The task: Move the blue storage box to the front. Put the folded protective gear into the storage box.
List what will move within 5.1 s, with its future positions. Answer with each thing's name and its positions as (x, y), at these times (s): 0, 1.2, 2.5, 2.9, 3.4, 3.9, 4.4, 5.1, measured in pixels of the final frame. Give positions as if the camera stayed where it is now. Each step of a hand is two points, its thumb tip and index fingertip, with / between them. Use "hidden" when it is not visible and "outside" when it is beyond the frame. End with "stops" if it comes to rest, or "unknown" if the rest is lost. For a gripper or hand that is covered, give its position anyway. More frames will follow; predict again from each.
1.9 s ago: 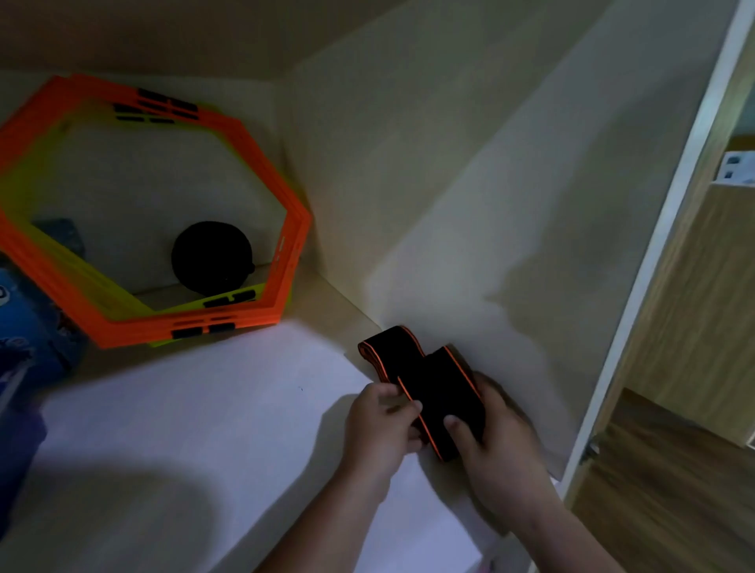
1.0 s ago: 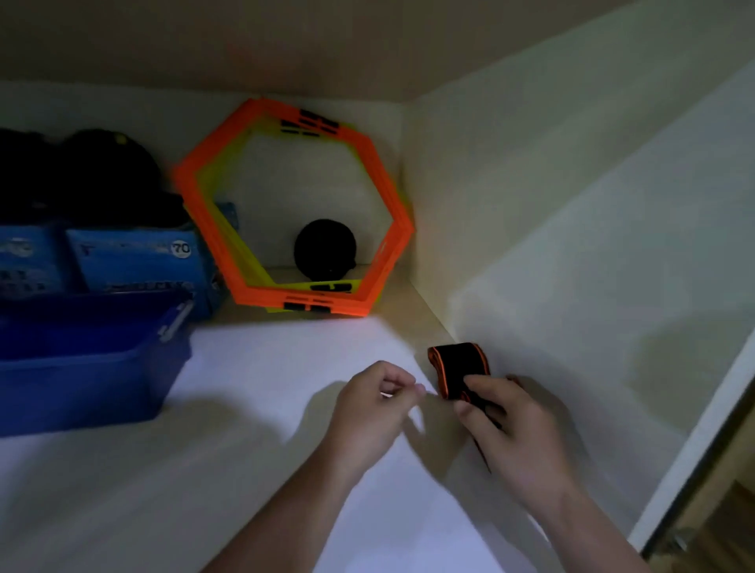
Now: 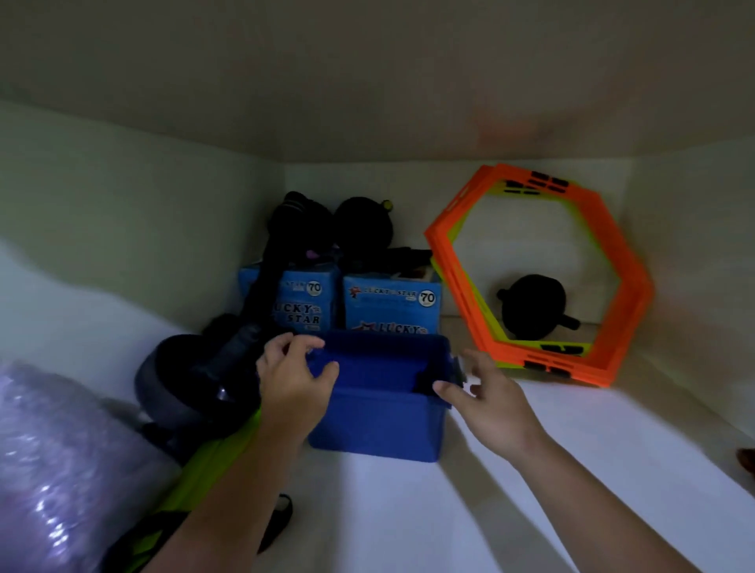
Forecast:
black wrap with orange trim: outside outside hidden outside outside outside (575, 439) (491, 473)
blue plastic storage box: (380, 392) (509, 444) (454, 489) (454, 489) (454, 489) (454, 489) (454, 489) (535, 498)
left hand: (332, 366)/(324, 349) (457, 438)/(435, 411) outside outside outside outside (570, 412)/(551, 397) (430, 463)/(411, 409)
right hand: (439, 381)/(456, 349) (610, 459)/(636, 421) outside outside outside outside (609, 436)/(592, 427) (517, 472)/(515, 463)

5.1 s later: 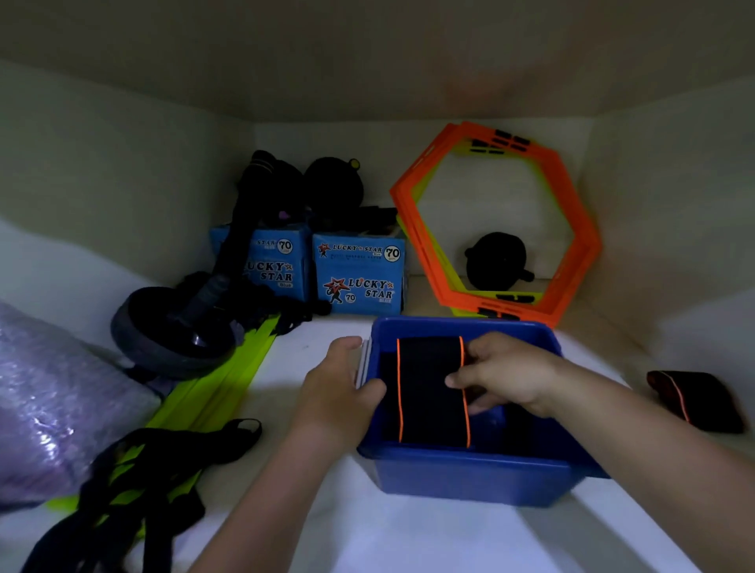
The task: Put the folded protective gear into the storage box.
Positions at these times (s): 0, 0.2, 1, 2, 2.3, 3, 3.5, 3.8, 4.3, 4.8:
black wrap with orange trim: (432, 391) (423, 398) (413, 427) (420, 407) stops
black wrap with orange trim: (697, 401) (697, 401) (697, 401) (697, 401) (697, 401) (709, 397) (678, 404) (678, 399) (715, 337) (584, 300)
blue plastic storage box: (474, 416) (473, 393) (471, 398) (455, 413) (446, 391) stops
left hand: (374, 378)/(361, 339) (371, 386)/(368, 332) (369, 394)/(355, 339) (369, 364)/(360, 348) (422, 335)/(390, 307) (731, 385)/(683, 369) (698, 383)/(665, 385) (711, 395)/(687, 377) (720, 315)/(722, 287) (556, 261)/(536, 242)
right hand: (449, 386)/(449, 379) (442, 392)/(436, 383) (410, 406)/(426, 392) (453, 383)/(459, 368) (491, 350)/(495, 337) (746, 416)/(739, 383) (720, 411)/(708, 395) (729, 413)/(709, 391) outside/(750, 313) (627, 304)/(618, 279)

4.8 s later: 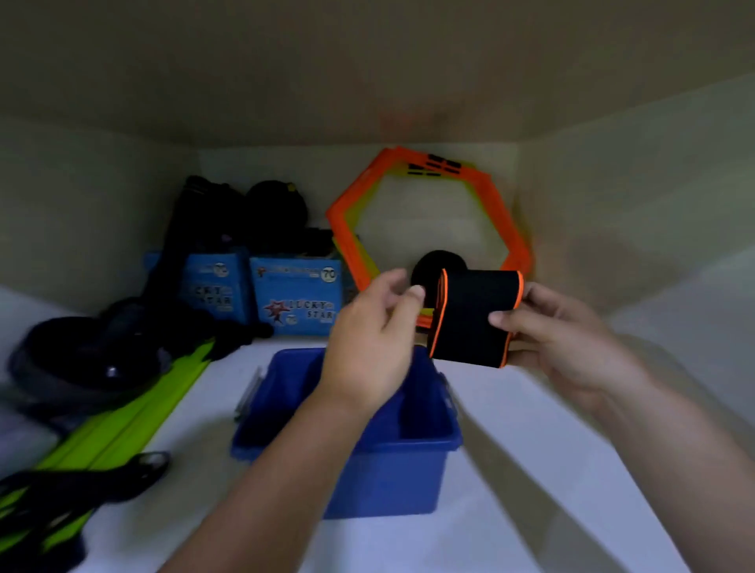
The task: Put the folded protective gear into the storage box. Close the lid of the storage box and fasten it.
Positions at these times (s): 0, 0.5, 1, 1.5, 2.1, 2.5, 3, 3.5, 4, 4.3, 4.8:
black wrap with orange trim: (475, 318) (387, 347) (402, 384) (393, 444) (407, 447) stops
blue plastic storage box: (352, 435) (359, 434) (371, 405) (363, 418) (366, 416) (374, 395) (382, 408) (399, 465) (394, 494) (392, 536) (392, 536)
left hand: (413, 285)/(407, 266) (269, 389)/(248, 362) (273, 379)/(258, 342) (268, 403)/(258, 357) (272, 397)/(256, 353) (283, 372)/(262, 340) (288, 366)/(285, 348) (287, 408)/(285, 391) (276, 418)/(275, 403) (284, 400)/(274, 369) (376, 247)/(386, 205)
right hand: (493, 322)/(485, 299) (391, 350)/(385, 328) (398, 377)/(403, 338) (389, 420)/(389, 385) (402, 372)/(402, 343) (462, 400)/(447, 402) (462, 388)/(447, 398) (494, 426)/(476, 443) (503, 451)/(479, 469) (513, 401)/(521, 376) (562, 259)/(545, 201)

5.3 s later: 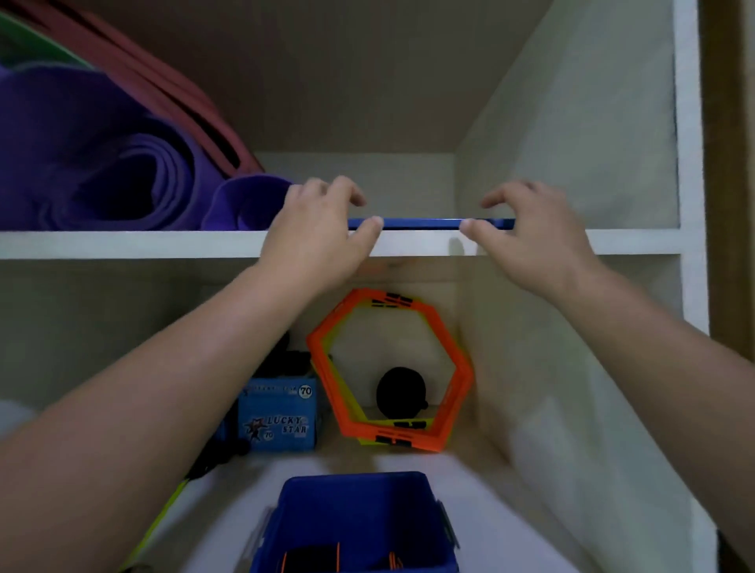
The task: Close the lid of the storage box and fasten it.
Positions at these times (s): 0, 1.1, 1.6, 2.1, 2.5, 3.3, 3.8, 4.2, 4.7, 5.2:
blue box lid with handle: (413, 223) (435, 222) (373, 425) (353, 495) (354, 522) (347, 523) (347, 521) (345, 521) (354, 525) (356, 524)
left hand: (379, 216)/(361, 201) (363, 276)/(312, 220) (298, 532)/(250, 448) (290, 553)/(268, 491) outside/(272, 521) outside/(274, 566) (269, 517)/(275, 524) (281, 517)/(276, 515) (391, 521)/(395, 513) (419, 531)/(412, 501)
right hand: (466, 222)/(479, 209) (477, 289)/(543, 217) (427, 546)/(484, 438) (401, 559)/(435, 493) outside/(432, 523) (314, 542)/(321, 487) (312, 546)/(323, 493) (310, 543)/(321, 495) (476, 542)/(459, 532) (429, 502)/(418, 514)

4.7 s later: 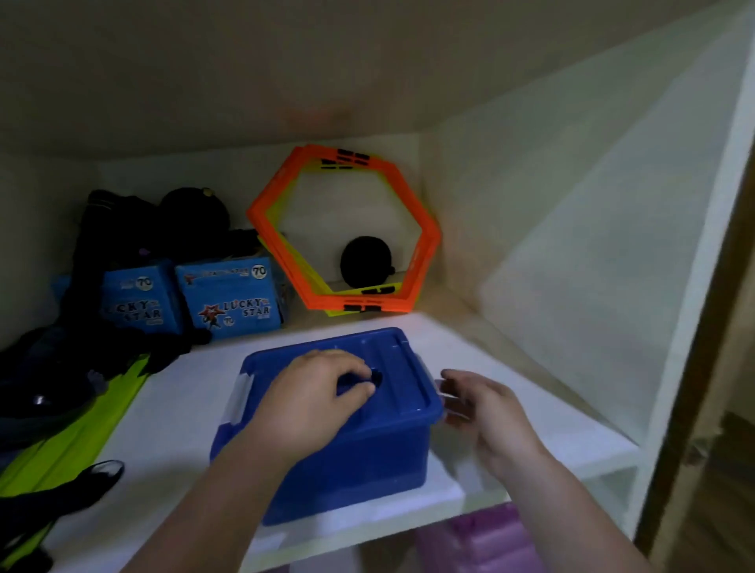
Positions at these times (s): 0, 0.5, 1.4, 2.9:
blue plastic storage box: (342, 458) (342, 458) (342, 458) (205, 373)
blue box lid with handle: (330, 390) (332, 388) (333, 387) (192, 329)
left hand: (370, 379)/(374, 372) (402, 384)/(391, 357) (308, 426)/(259, 370) (153, 353)/(130, 335)
right hand: (458, 384)/(440, 378) (409, 355)/(398, 368) (408, 417)/(428, 349) (221, 342)/(243, 333)

